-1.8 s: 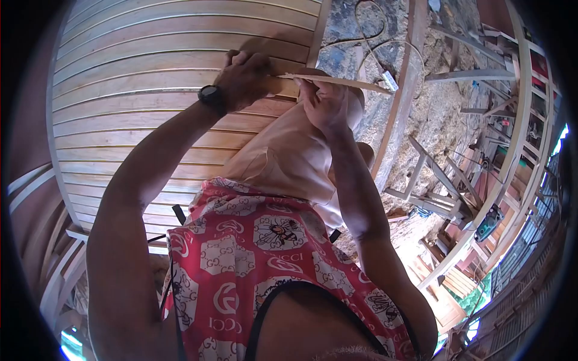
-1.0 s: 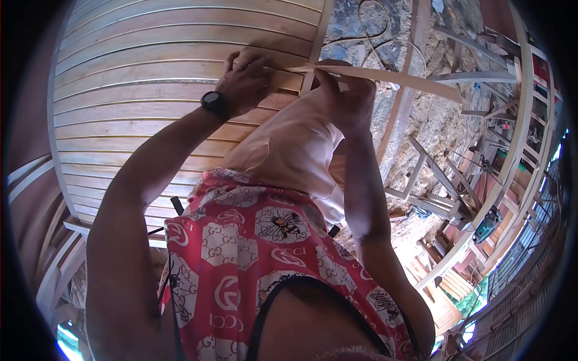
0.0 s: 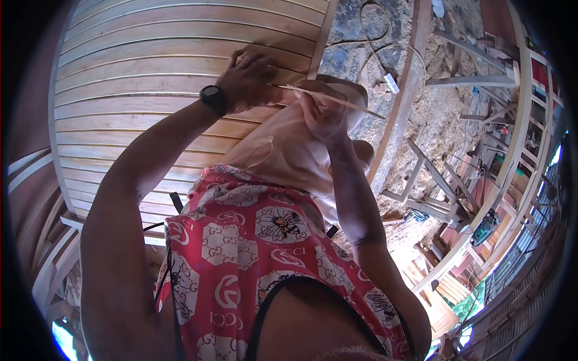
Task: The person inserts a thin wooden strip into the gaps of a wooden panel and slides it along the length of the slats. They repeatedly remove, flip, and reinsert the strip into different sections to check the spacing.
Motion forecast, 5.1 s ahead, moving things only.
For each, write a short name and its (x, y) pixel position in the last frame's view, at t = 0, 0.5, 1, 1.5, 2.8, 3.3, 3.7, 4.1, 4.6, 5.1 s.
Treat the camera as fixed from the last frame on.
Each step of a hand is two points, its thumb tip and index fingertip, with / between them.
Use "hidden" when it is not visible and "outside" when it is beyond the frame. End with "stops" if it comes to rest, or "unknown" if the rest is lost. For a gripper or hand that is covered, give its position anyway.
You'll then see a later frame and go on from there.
thin wooden strip: (332, 99) (330, 105) (351, 104) (323, 123) (395, 157) (338, 125) (315, 148) (306, 136) (324, 125) (324, 126)
left hand: (269, 98)/(277, 92) (272, 96)/(280, 91) (265, 113)/(275, 100) (263, 118)/(270, 96) (257, 135)/(271, 121) (246, 139)/(263, 110) (248, 135)/(263, 109) (253, 134)/(265, 110) (257, 133)/(265, 122) (262, 134)/(272, 129)
right hand: (300, 91)/(300, 86) (296, 96)/(298, 87) (307, 101)/(307, 96) (298, 116)/(294, 110) (348, 138)/(350, 129) (305, 131)/(305, 122) (303, 140)/(297, 129) (297, 139)/(292, 135) (291, 133)/(290, 129) (290, 133)/(292, 127)

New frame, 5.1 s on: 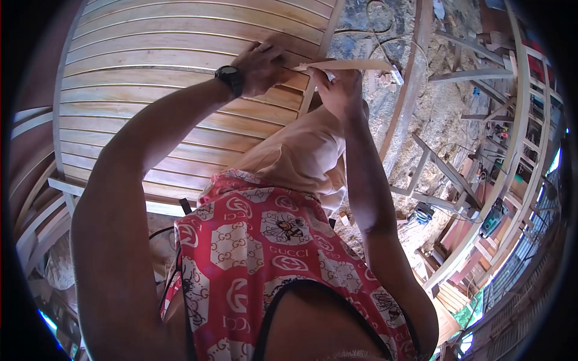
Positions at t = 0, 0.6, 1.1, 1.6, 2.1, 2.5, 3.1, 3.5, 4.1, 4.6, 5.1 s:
thin wooden strip: (345, 65) (351, 83) (337, 89) (335, 90) (338, 92) (340, 107) (328, 116) (328, 117) (321, 141) (322, 144) (322, 153)
left hand: (279, 81)/(289, 78) (276, 91)/(284, 76) (273, 99)/(283, 81) (276, 95)/(283, 81) (275, 100)/(282, 89) (269, 107)/(277, 95) (267, 116)/(276, 93) (269, 115)/(276, 100) (261, 134)/(271, 108) (262, 133)/(271, 109) (262, 140)/(263, 127)
right hand: (311, 70)/(312, 66) (313, 89)/(313, 83) (306, 92)/(305, 88) (304, 91)/(306, 84) (309, 92)/(310, 85) (309, 109)/(308, 104) (303, 113)/(304, 108) (303, 113)/(303, 106) (298, 136)/(297, 130) (298, 137)/(299, 129) (302, 148)/(303, 131)

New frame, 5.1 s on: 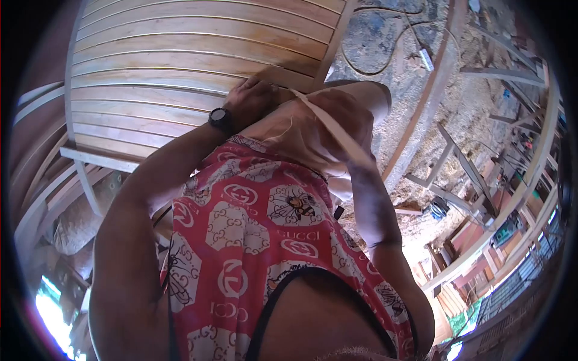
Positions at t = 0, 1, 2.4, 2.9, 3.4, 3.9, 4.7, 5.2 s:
thin wooden strip: (332, 126) (324, 119) (313, 151) (309, 162) (328, 189) (300, 187) (297, 185) (307, 204)
left hand: (272, 109)/(275, 96) (263, 116)/(274, 83) (264, 134)/(267, 113) (265, 130)/(270, 113) (265, 132)/(264, 129) (256, 146)/(266, 129) (257, 145)/(268, 130) (259, 148)/(263, 139)
right hand: (310, 118)/(312, 100) (308, 126)/(308, 124) (287, 140)/(285, 137) (282, 143)/(281, 140) (281, 158)/(281, 158) (272, 162)/(272, 160) (272, 161)/(270, 159) (275, 172)/(275, 170)

